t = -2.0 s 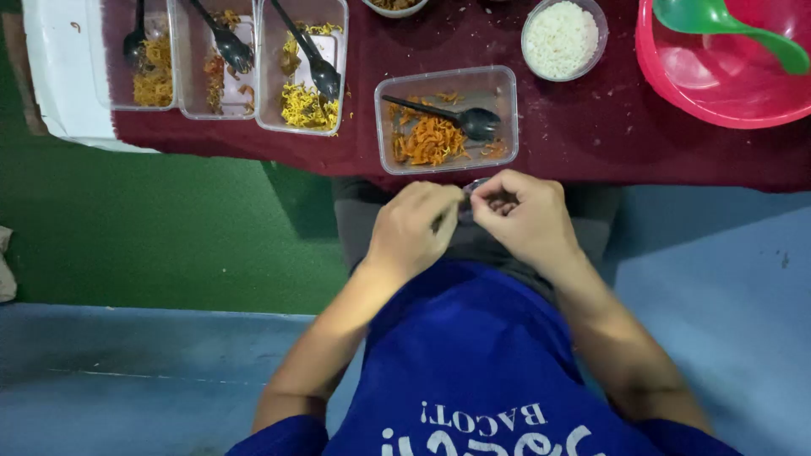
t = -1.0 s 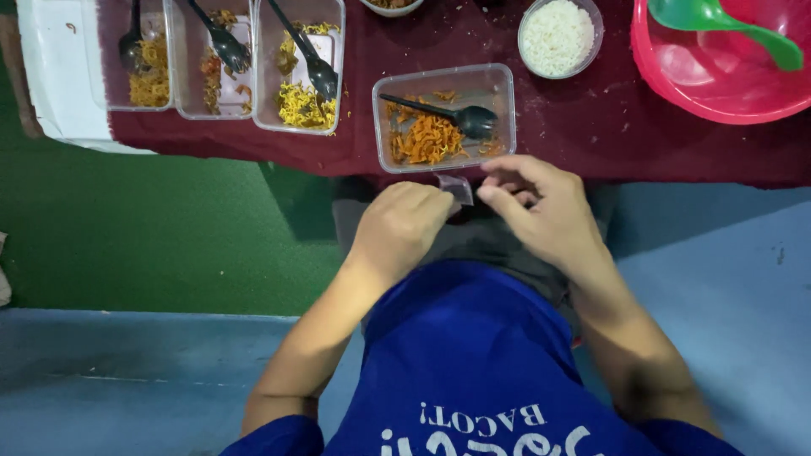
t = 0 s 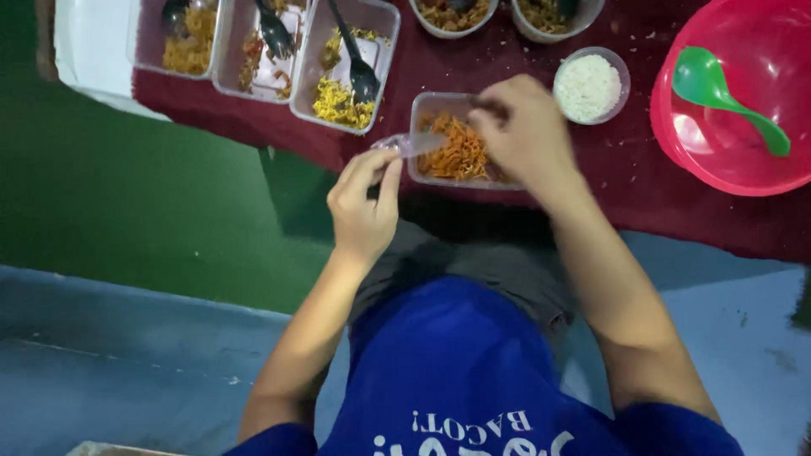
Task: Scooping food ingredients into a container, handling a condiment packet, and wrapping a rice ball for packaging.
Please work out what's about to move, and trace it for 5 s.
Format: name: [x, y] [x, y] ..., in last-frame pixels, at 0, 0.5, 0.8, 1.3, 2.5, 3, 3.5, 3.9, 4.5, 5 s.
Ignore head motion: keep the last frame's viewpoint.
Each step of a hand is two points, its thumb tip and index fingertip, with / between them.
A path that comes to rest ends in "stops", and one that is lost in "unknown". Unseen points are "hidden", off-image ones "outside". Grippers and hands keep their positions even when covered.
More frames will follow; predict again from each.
small clear zip bag: [408, 144] [446, 119] [448, 126] [456, 125] [499, 139] [498, 140] [497, 142] [466, 128] [465, 138] [490, 125]
black plastic spork: [485, 105] [574, 144] [534, 159] [561, 157] [568, 156] [557, 162] [587, 148] [537, 154] [534, 161] [589, 155]
left hand: [394, 162]/[397, 156] [447, 124]/[449, 119] [449, 135]/[451, 128] [453, 138]/[454, 137] [484, 139]/[493, 139] [486, 142]/[497, 141] [484, 154]/[486, 154] [465, 138]/[465, 129] [461, 148]/[458, 150] [480, 135]/[480, 132]
right hand: [475, 115]/[475, 107] [608, 141]/[603, 138] [560, 154]/[555, 150] [601, 157]/[597, 152] [599, 166]/[598, 164] [576, 174]/[575, 168] [627, 152]/[619, 151] [565, 152]/[559, 151] [559, 155]/[552, 151] [640, 156]/[635, 152]

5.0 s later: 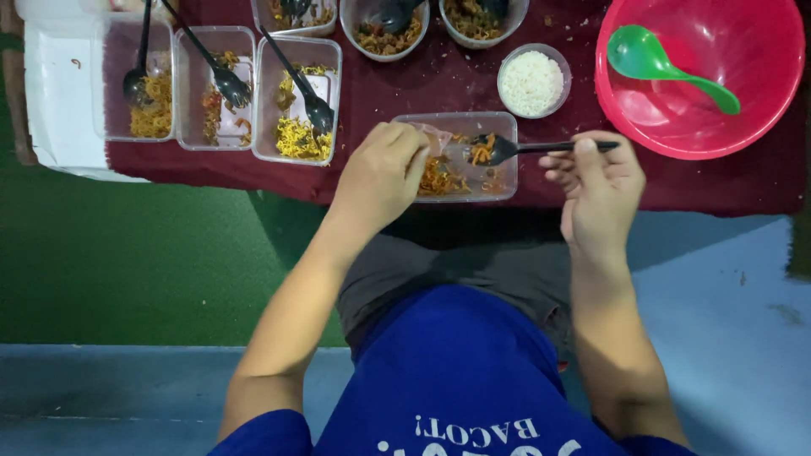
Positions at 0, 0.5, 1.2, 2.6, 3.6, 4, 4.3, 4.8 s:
small clear zip bag: [433, 138] [454, 143] [421, 142] [454, 143] [450, 146] [439, 143] [416, 149] [421, 150]
black plastic spork: [539, 148] [513, 142] [533, 146] [526, 131] [486, 145] [535, 134] [484, 141] [499, 146]
left hand: [426, 148]/[426, 146] [435, 153]/[445, 145] [414, 149]/[415, 145] [440, 155]/[449, 146] [444, 157]/[454, 147] [429, 150]/[432, 143] [403, 157]/[403, 154] [410, 163]/[403, 159]
right hand: [584, 141]/[580, 137] [539, 141]/[542, 139] [567, 130]/[563, 138] [561, 124]/[561, 126] [503, 148]/[493, 143] [567, 123]/[561, 125] [515, 141]/[507, 138] [540, 137]/[534, 135]

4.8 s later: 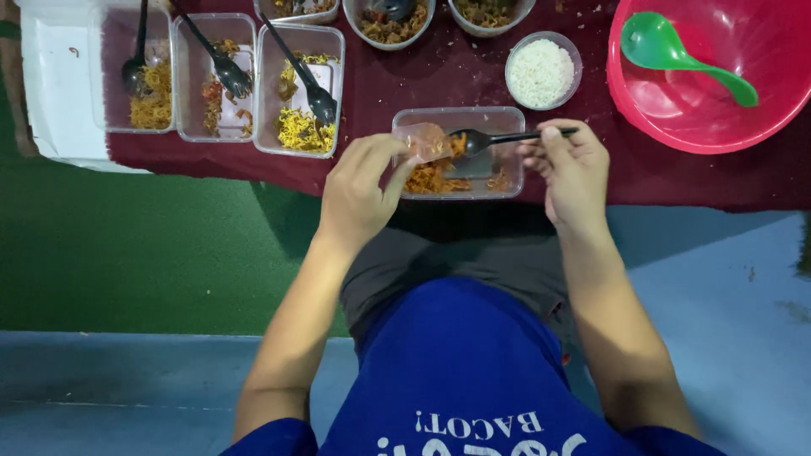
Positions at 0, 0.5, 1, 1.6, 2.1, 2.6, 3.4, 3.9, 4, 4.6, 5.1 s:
small clear zip bag: [427, 143] [450, 149] [460, 147] [452, 149] [439, 141] [416, 146] [457, 147] [455, 151] [458, 151] [457, 156] [460, 163]
black plastic spork: [507, 138] [556, 134] [537, 142] [512, 155] [549, 144] [485, 169] [528, 143] [513, 154] [514, 152] [509, 160] [499, 162]
left hand: [415, 156]/[408, 152] [430, 150]/[438, 156] [447, 158]/[452, 146] [449, 155]/[454, 149] [434, 143]/[432, 141] [415, 157]/[414, 155] [447, 157]/[442, 160] [448, 164]/[449, 156] [448, 164]/[447, 156] [450, 161]/[452, 160] [458, 169]/[461, 167]
right hand: [549, 129]/[543, 126] [614, 123]/[604, 128] [568, 145]/[562, 142] [539, 155]/[534, 154] [590, 134]/[585, 134] [513, 157]/[507, 154] [574, 137]/[570, 135] [539, 158]/[535, 155] [539, 156]/[536, 151] [533, 166]/[531, 162] [519, 160]/[517, 161]

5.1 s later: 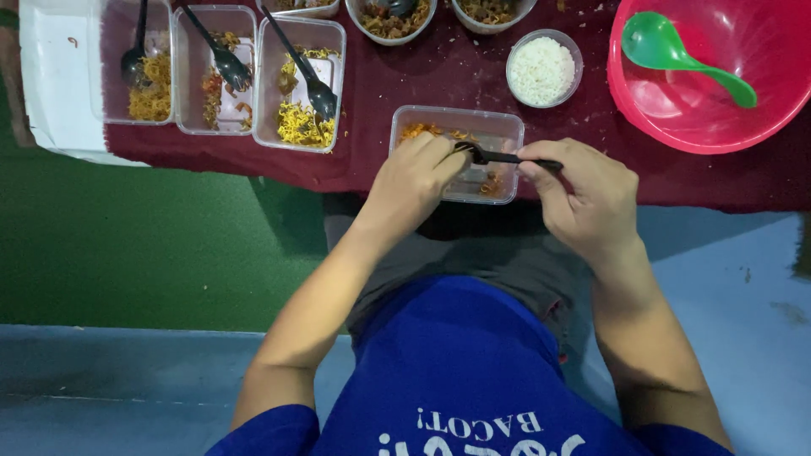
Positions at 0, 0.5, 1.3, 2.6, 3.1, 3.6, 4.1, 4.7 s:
small clear zip bag: [461, 158] [431, 130] [458, 166] [460, 223] [464, 230] [470, 223] [543, 190] [530, 204]
clear rectangular tub of orange shredded food: [456, 155] [456, 155] [456, 155] [456, 155] [456, 155] [456, 155] [438, 136] outside
black plastic spork: [501, 157] [499, 162] [487, 173] [487, 173] [487, 173] [487, 173] [470, 145] outside
left hand: [459, 164]/[462, 162] [437, 129]/[437, 129] [456, 179]/[448, 155] [454, 222]/[460, 219] [461, 230]/[464, 230] [460, 201]/[435, 181] [373, 131]/[372, 141] outside
right hand: [521, 154]/[518, 155] [536, 150]/[536, 143] [453, 188]/[460, 162] [467, 221]/[467, 214] [467, 226]/[467, 233] [482, 217]/[483, 222] [581, 180]/[583, 179] [557, 199]/[559, 196]

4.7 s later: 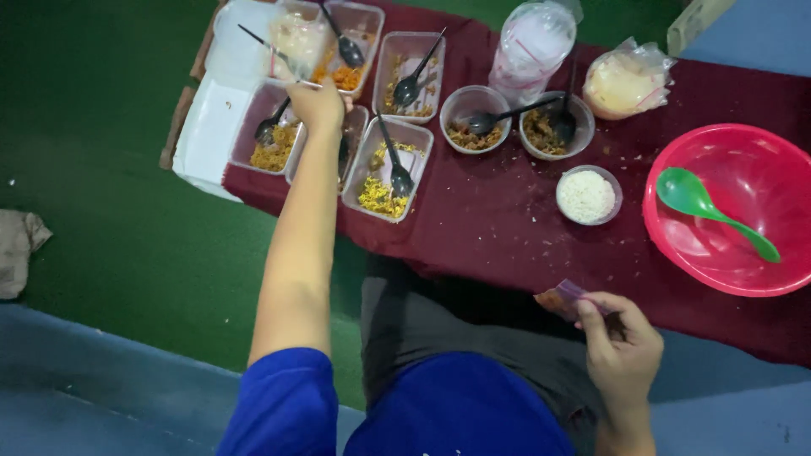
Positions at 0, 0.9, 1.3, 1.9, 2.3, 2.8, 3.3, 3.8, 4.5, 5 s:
small clear zip bag: [561, 300] [515, 277] [490, 232] [499, 225] [496, 222] [487, 228] [526, 212] [535, 190] stops
clear rectangular tub of orange shredded food: [342, 51] [375, 65] stops
black plastic spork: [340, 35] [360, 42] [360, 42] [360, 42] [360, 42] [360, 42] [360, 42] hidden hidden hidden
small round cup of white rice: [588, 195] [588, 195] [588, 195] [588, 195] [588, 195] [578, 211] [594, 229] stops
left hand: [325, 78]/[312, 81] [503, 305]/[502, 293] [462, 243]/[469, 238] [459, 221]/[473, 222] [461, 222]/[475, 221] [465, 223]/[474, 219] [514, 210]/[514, 205] [455, 216]/[447, 221] [397, 151]/[379, 137] [391, 168]/[392, 154]
right hand: [586, 301]/[589, 299] [509, 285]/[511, 276] [552, 282]/[557, 267] [613, 246]/[651, 234] [564, 228]/[644, 203] [552, 232]/[619, 197] [565, 250]/[631, 216] [584, 264]/[628, 246] [541, 267]/[541, 261] [518, 276]/[524, 260]

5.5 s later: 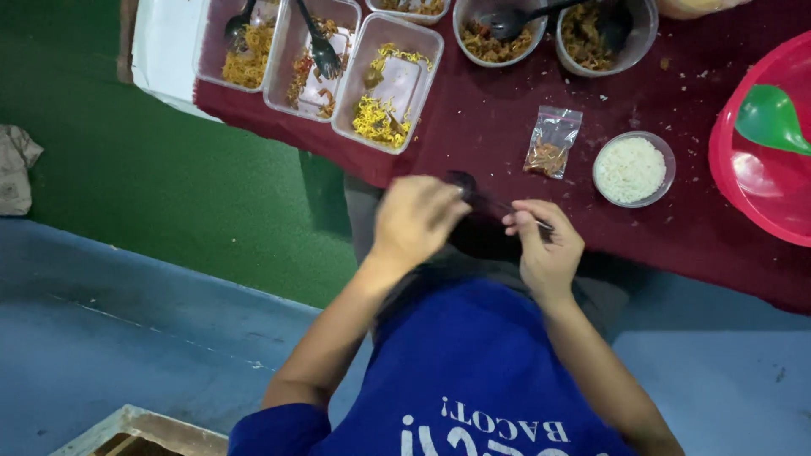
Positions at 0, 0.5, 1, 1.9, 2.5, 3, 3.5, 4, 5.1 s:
black plastic spork: [494, 208] [553, 204] [603, 199] [601, 209] [595, 208] [596, 209] [592, 210] [596, 205] [637, 269]
clear rectangular tub of yellow noodles: [388, 84] [389, 90] [472, 153] [498, 160] stops
left hand: [465, 206]/[461, 191] [366, 149]/[351, 146] [412, 160]/[408, 150] [487, 144]/[490, 142] [438, 158]/[435, 149] [478, 125]/[485, 112] [457, 162]/[454, 145] [489, 109]/[479, 105] [508, 0]/outside
right hand: [522, 209]/[516, 205] [587, 221]/[578, 214] [643, 234]/[629, 219] [648, 237]/[630, 230] [641, 235]/[624, 230] [644, 236]/[629, 232] [640, 237]/[622, 232] [640, 230]/[626, 223] [723, 243]/[671, 257]

